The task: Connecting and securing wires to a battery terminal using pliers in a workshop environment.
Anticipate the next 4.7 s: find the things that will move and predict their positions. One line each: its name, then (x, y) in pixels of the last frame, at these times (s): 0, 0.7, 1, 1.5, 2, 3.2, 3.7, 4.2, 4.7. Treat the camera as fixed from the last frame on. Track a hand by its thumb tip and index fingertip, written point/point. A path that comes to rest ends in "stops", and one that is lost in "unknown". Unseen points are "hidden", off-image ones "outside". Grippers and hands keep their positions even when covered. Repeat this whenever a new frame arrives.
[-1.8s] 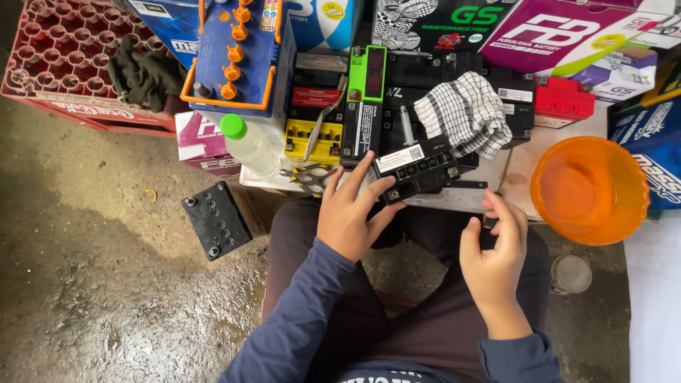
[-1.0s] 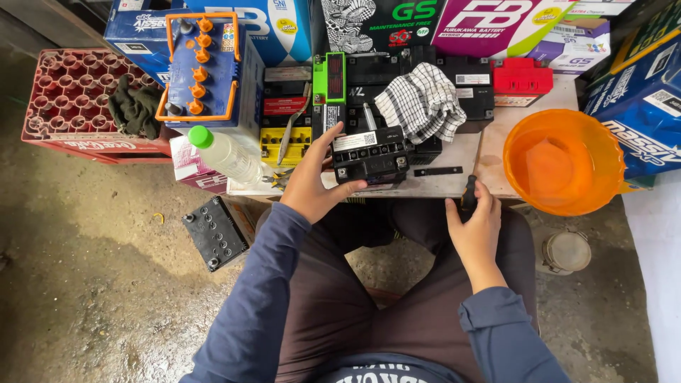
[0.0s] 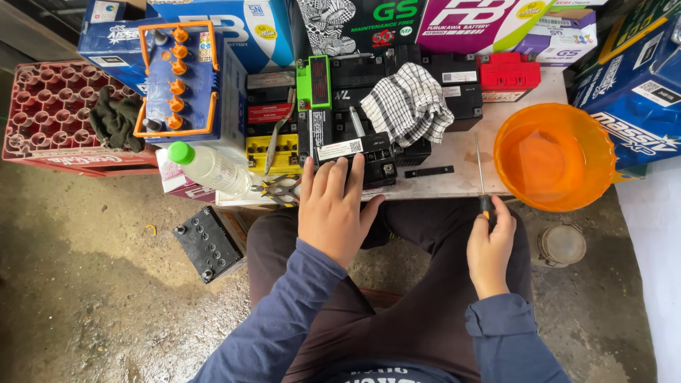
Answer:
screwdriver with black and orange handle: (484, 191) (477, 198) (493, 213) (492, 195) (484, 183) (462, 165) stops
yellow and grey handled pliers: (277, 189) (277, 189) (277, 189) (277, 189) (277, 189) (276, 191) (274, 191) (269, 207) (369, 239)
left hand: (382, 196)/(359, 157) (387, 183)/(385, 143) (382, 177)/(386, 151) (380, 179)/(364, 128) (311, 201)/(286, 176) (287, 197)/(262, 197) (277, 203)/(254, 199) (276, 223)/(256, 221) (359, 271)/(344, 252)
right hand: (485, 217)/(495, 198) (488, 225)/(501, 210) (517, 244)/(541, 235) (523, 226)/(554, 218) (482, 197)/(497, 198) (447, 189)/(458, 165) (433, 193)/(432, 176) (429, 207)/(432, 194) (396, 272)/(387, 262)

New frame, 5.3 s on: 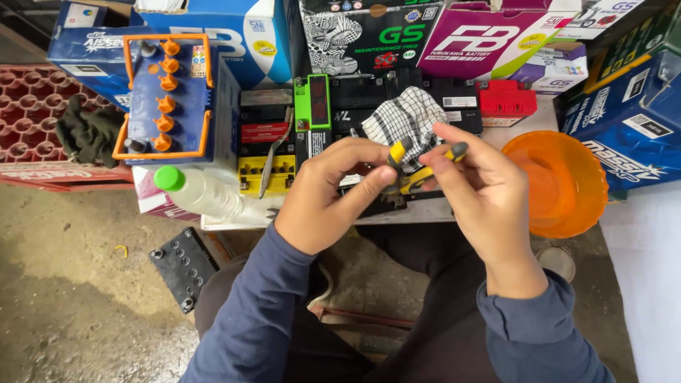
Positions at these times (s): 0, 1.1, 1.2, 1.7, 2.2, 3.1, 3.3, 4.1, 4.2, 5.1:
yellow and grey handled pliers: (415, 170) (432, 151) (429, 150) (425, 145) (419, 143) (419, 139) (427, 140) (434, 146) (434, 147) (436, 141)
left hand: (390, 173)/(395, 162) (367, 169)/(375, 146) (372, 170)/(384, 151) (372, 170)/(394, 157) (373, 169)/(393, 152) (375, 171)/(395, 141) (375, 172)/(394, 142) (388, 175)/(397, 154) (387, 176)/(397, 154) (405, 182)/(410, 153)
right hand: (436, 157)/(435, 127) (418, 137)/(409, 120) (417, 137)/(409, 119) (415, 136)/(409, 121) (410, 136)/(406, 114) (412, 145)/(412, 125) (421, 136)/(424, 123) (443, 115)/(436, 116) (445, 111)/(437, 114) (467, 97)/(449, 112)

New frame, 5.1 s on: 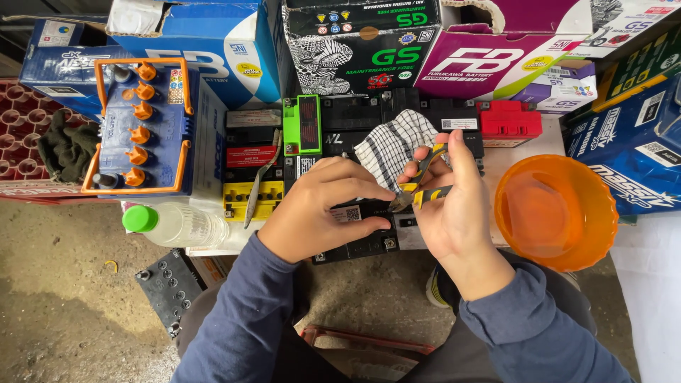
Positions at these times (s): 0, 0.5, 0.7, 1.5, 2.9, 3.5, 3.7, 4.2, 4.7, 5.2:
yellow and grey handled pliers: (422, 183) (420, 180) (427, 179) (426, 194) (403, 237) (404, 238) (407, 245) (446, 218) (399, 211) (395, 216)
left hand: (390, 226)/(394, 196) (387, 201)/(388, 199) (384, 202)/(388, 197) (376, 198)/(378, 191) (357, 167)/(359, 164) (360, 168)/(363, 164) (358, 168)/(361, 164) (371, 180)/(374, 174) (370, 172)/(382, 162) (370, 178)/(380, 167)
right hand: (459, 132)/(441, 144) (455, 131)/(435, 144) (455, 132)/(443, 137) (385, 190)/(381, 188) (401, 251)/(400, 237) (404, 252)/(403, 233) (400, 252)/(402, 238) (436, 245)/(427, 193) (395, 246)/(397, 163) (398, 253)/(388, 174)

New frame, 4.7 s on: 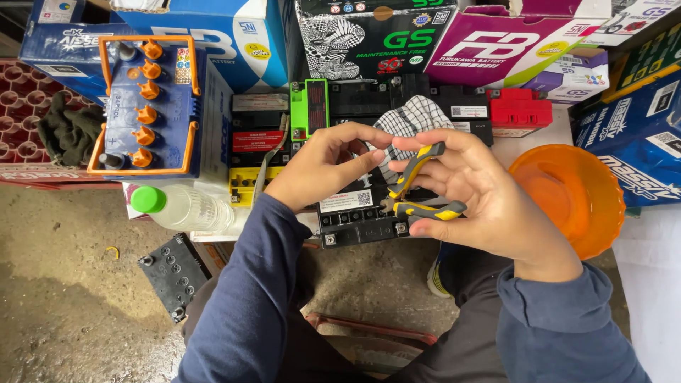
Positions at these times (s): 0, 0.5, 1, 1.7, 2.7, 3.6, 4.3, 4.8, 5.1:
yellow and grey handled pliers: (417, 193) (412, 199) (412, 200) (418, 192) (416, 203) (421, 182) (423, 183) (428, 178) (434, 174)
left hand: (384, 156)/(395, 146) (383, 162)/(393, 151) (385, 164)/(396, 150) (384, 171)/(395, 151) (382, 183)/(393, 165) (375, 214)/(390, 194) (381, 209)/(387, 201) (385, 199)/(387, 196) (375, 211)/(387, 196)
right hand: (411, 228)/(416, 144) (414, 236)/(406, 155) (408, 241)/(410, 166) (419, 220)/(431, 155) (413, 244)/(422, 167) (420, 202)/(434, 147) (421, 207)/(435, 152) (422, 199)/(442, 145) (428, 194)/(448, 140)

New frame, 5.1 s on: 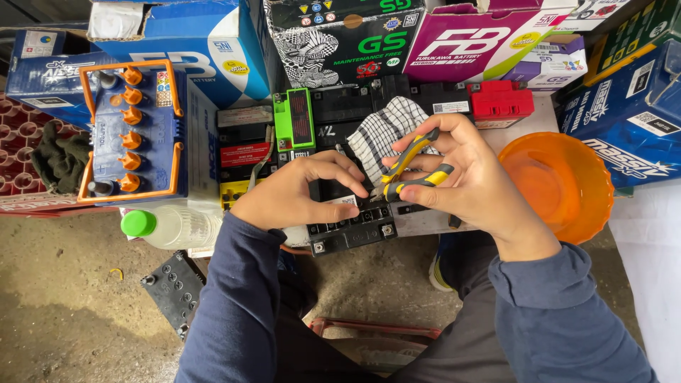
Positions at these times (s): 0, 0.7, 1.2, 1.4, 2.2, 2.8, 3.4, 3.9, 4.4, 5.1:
yellow and grey handled pliers: (408, 173) (428, 191) (412, 176) (413, 174) (410, 231) (409, 237) (408, 237) (415, 233) (418, 219) (434, 211)
left hand: (355, 214)/(366, 198) (367, 188)/(367, 180) (371, 185)/(374, 179) (371, 186)/(378, 176) (364, 178)/(368, 157) (362, 179)/(367, 156) (363, 181)/(367, 158) (362, 182)/(366, 158) (362, 182)/(367, 158) (355, 179)/(361, 154)
right hand: (403, 193)/(418, 139) (393, 180)/(381, 173) (371, 180)/(373, 173) (382, 174)/(381, 172) (403, 230)/(399, 223) (401, 231)/(400, 224) (400, 234)/(402, 225) (406, 231)/(407, 222) (410, 222)/(411, 213) (439, 215)/(438, 179)

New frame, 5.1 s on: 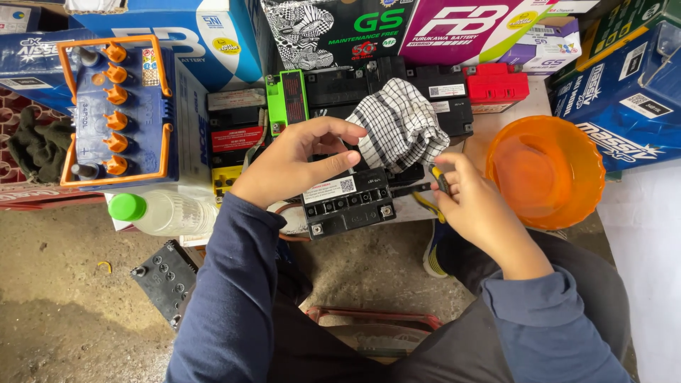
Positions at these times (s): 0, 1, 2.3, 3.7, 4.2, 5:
yellow and grey handled pliers: (434, 194) (424, 158) (387, 188) (393, 181) (394, 180) (395, 174)
left hand: (357, 160)/(362, 134) (351, 176)/(365, 141) (350, 179)/(364, 142) (349, 201)/(377, 154) (343, 192)/(369, 144) (343, 197)/(371, 146)
right hand: (439, 198)/(438, 162) (417, 158)/(434, 83) (399, 225)/(394, 144) (406, 205)/(413, 147) (406, 198)/(409, 147) (415, 171)/(408, 138)

